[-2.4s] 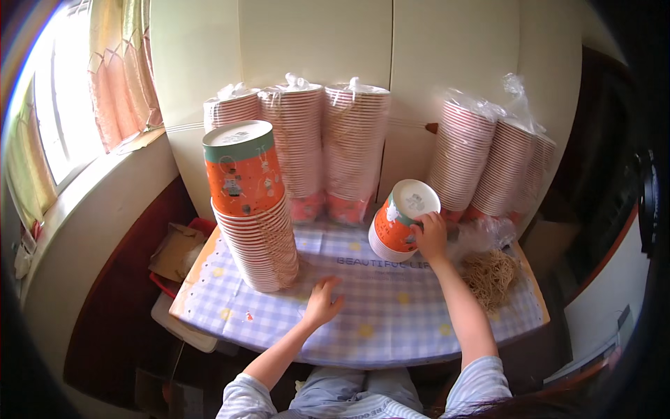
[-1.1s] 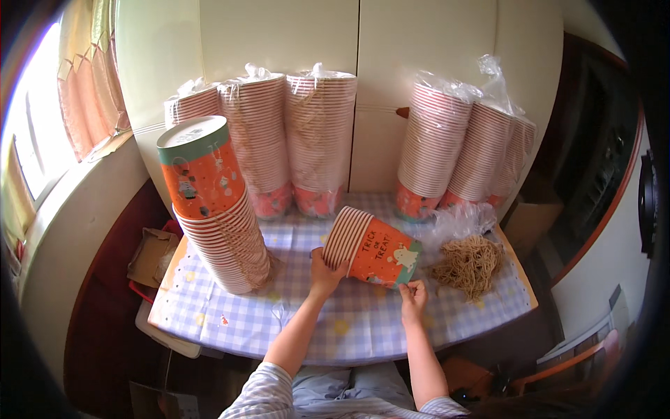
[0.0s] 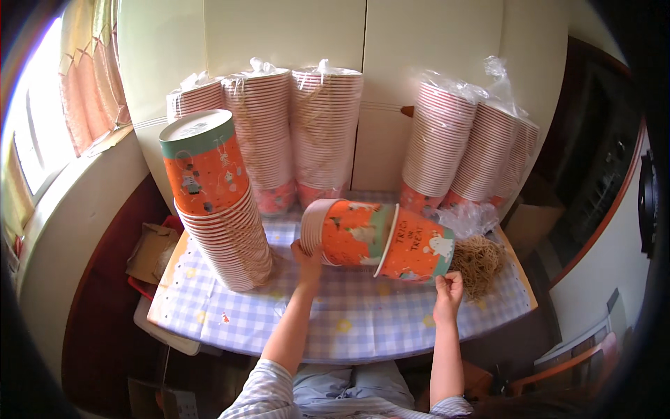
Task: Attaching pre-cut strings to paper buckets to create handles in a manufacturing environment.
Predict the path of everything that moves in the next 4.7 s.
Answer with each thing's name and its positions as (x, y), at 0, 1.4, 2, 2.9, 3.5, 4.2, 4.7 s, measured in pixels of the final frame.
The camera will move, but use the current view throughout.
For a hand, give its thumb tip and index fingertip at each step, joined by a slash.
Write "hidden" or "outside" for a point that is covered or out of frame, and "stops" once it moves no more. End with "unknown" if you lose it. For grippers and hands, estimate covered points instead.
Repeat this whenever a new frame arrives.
short stack of orange paper buckets: (343, 233) (313, 218) stops
orange paper bucket: (416, 246) (381, 257) (384, 252) (388, 257) (390, 258) (380, 248) (372, 246)
left hand: (322, 245)/(304, 239) (361, 274)/(354, 251) (375, 289)/(378, 281) (381, 297)/(386, 284) (378, 300)/(386, 288) (368, 285)/(378, 275) (360, 278)/(370, 265)
right hand: (437, 277)/(444, 279) (409, 288)/(407, 287) (400, 295)/(412, 285) (386, 305)/(393, 286) (388, 305)/(392, 292) (443, 287)/(442, 284) (450, 281)/(447, 275)

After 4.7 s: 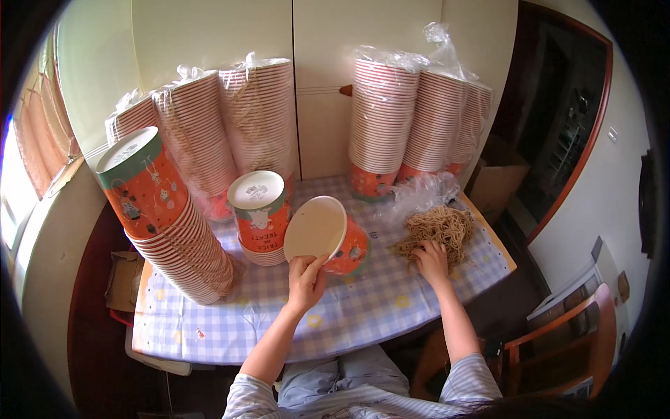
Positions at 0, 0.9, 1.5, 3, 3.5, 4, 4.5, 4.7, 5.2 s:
orange paper bucket: (327, 237) (331, 238) (332, 239) (325, 255) (305, 253) (317, 240) stops
piece of twine: hidden (344, 272) (344, 270) (356, 283) (336, 249) (334, 250) (352, 248) (353, 245) (360, 247)
left hand: (320, 271)/(327, 257) (329, 275)/(335, 262) (332, 277)/(337, 266) (352, 285)/(346, 284) (332, 267)/(327, 266) (325, 249)/(325, 244) (328, 244)/(325, 243) (331, 240)/(334, 245) (339, 237)/(344, 241)
right hand: (419, 257)/(414, 251) (349, 272)/(351, 269) (351, 270)/(354, 265) (361, 287)/(361, 282) (347, 265)/(337, 252) (352, 256)/(339, 240) (372, 244)/(362, 224) (363, 238)/(356, 226) (385, 235)/(378, 224)

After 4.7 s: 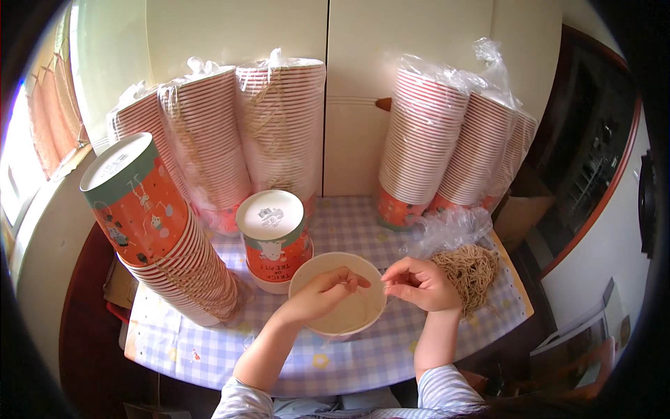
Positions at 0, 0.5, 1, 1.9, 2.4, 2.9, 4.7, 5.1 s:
left hand: (351, 286)/(354, 291) (360, 282)/(365, 286) (379, 301)/(384, 295) (366, 289)/(366, 287) (366, 297)/(364, 286) (366, 295)/(360, 282) (369, 297)/(369, 293) (370, 301)/(372, 300)
right hand: (390, 293)/(384, 278) (416, 293)/(411, 283) (393, 288)/(383, 290) (390, 299)/(391, 296) (375, 296)/(377, 288) (376, 297)/(378, 289) (382, 295)/(381, 288) (387, 292)/(387, 282)

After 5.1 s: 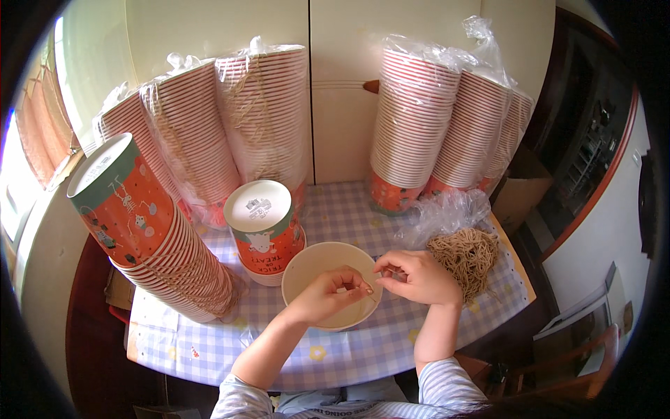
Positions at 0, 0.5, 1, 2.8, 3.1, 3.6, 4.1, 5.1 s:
piece of twine: (372, 290) (369, 295) (370, 296) (364, 284) (356, 288) (382, 326) (366, 358) (354, 347)
left hand: (363, 291)/(366, 290) (360, 293)/(366, 294) (364, 295)/(371, 291) (355, 280)/(352, 282) (344, 274)/(341, 275) (358, 315)/(361, 309) (362, 352)/(362, 348) (355, 384)/(361, 384)
right hand: (379, 282)/(379, 271) (375, 293)/(372, 283) (374, 289)/(375, 282) (378, 284)/(383, 277) (374, 304)/(381, 296) (404, 339)/(405, 330) (371, 386)/(372, 377) (354, 376)/(353, 375)

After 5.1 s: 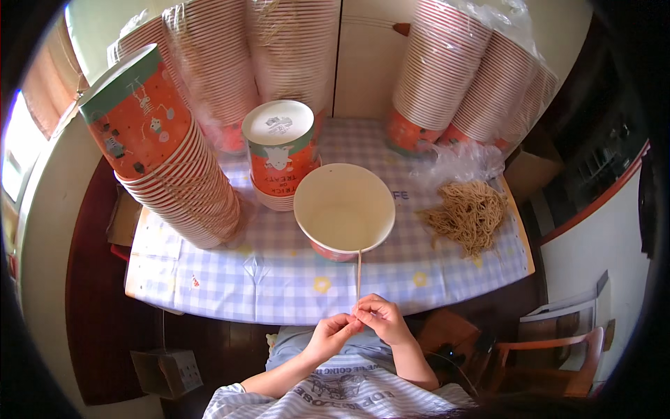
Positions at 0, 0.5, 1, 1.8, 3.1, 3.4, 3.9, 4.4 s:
orange paper bucket: (343, 212) (343, 212) (345, 214) (348, 211) (392, 229) (395, 223) (389, 223) (388, 223)
piece of twine: (359, 283) (364, 293) (370, 302) (363, 300) (386, 228) (381, 234) (377, 249) (346, 229)
left hand: (356, 324)/(361, 325) (369, 342)/(370, 344) (373, 353)/(371, 357) (313, 353)/(315, 350) (323, 198)/(332, 196) (327, 221)/(331, 217) (363, 267)/(358, 263) (278, 218)/(282, 210)
right hand: (356, 314)/(354, 313) (360, 279)/(356, 282) (362, 255)/(355, 260) (395, 244)/(392, 244) (360, 265)/(374, 222) (380, 256)/(385, 224) (391, 249)/(390, 223) (394, 238)/(389, 218)

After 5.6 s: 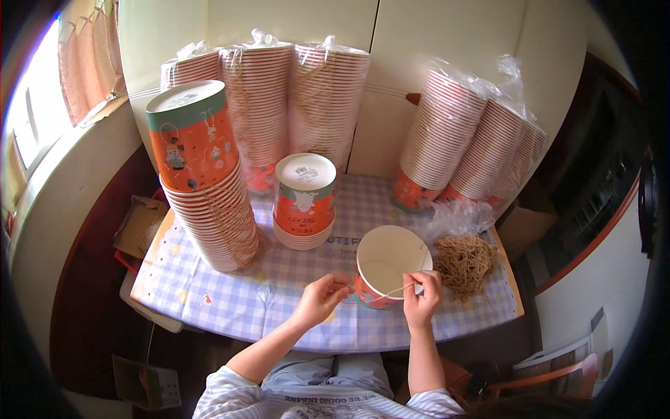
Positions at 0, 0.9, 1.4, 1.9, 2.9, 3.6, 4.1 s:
piece of twine: (385, 293) (376, 283) (376, 284) stops
left hand: (346, 289)/(347, 281) (353, 289)/(353, 286) (353, 289)/(354, 287) (355, 288)/(355, 284) (347, 283)/(347, 279) (352, 278)/(347, 276) (354, 278)/(345, 274)
right hand: (405, 275)/(411, 274) (377, 272)/(375, 268) (377, 273)/(375, 267) (376, 274)/(373, 270) (375, 276)/(371, 269) (372, 277)/(371, 271) unknown

